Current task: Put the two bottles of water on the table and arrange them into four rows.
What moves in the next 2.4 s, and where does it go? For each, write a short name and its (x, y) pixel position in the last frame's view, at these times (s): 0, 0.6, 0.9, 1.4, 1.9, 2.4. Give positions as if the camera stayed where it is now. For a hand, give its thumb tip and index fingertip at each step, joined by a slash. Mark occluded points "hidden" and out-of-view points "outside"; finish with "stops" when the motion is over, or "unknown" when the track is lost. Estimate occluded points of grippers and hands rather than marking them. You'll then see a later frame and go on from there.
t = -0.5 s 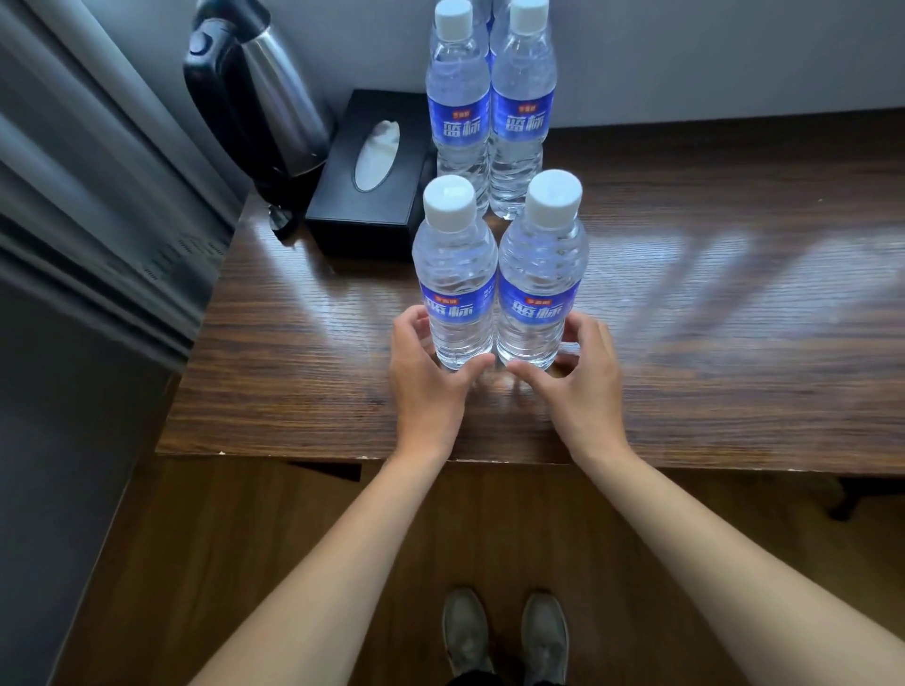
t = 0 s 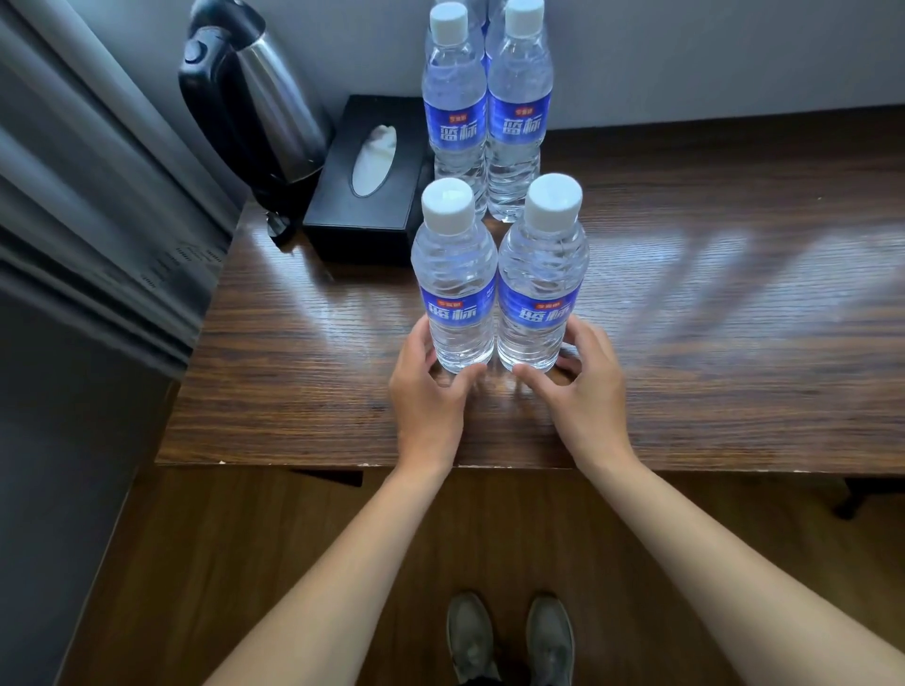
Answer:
water bottle with blue label: (457, 281) (459, 267) (462, 245) (461, 207) (459, 188) (459, 189)
water bottle with blue label: (540, 281) (540, 265) (538, 243) (531, 204) (527, 182) (525, 179)
left hand: (489, 362)/(444, 317) (488, 350)/(444, 305) (486, 322)/(446, 277) (485, 274)/(447, 228) (482, 251)/(443, 211) (480, 252)/(432, 214)
right hand: (511, 364)/(550, 309) (507, 349)/(541, 306) (507, 322)/(537, 286) (500, 278)/(529, 240) (498, 253)/(524, 219) (499, 250)/(524, 215)

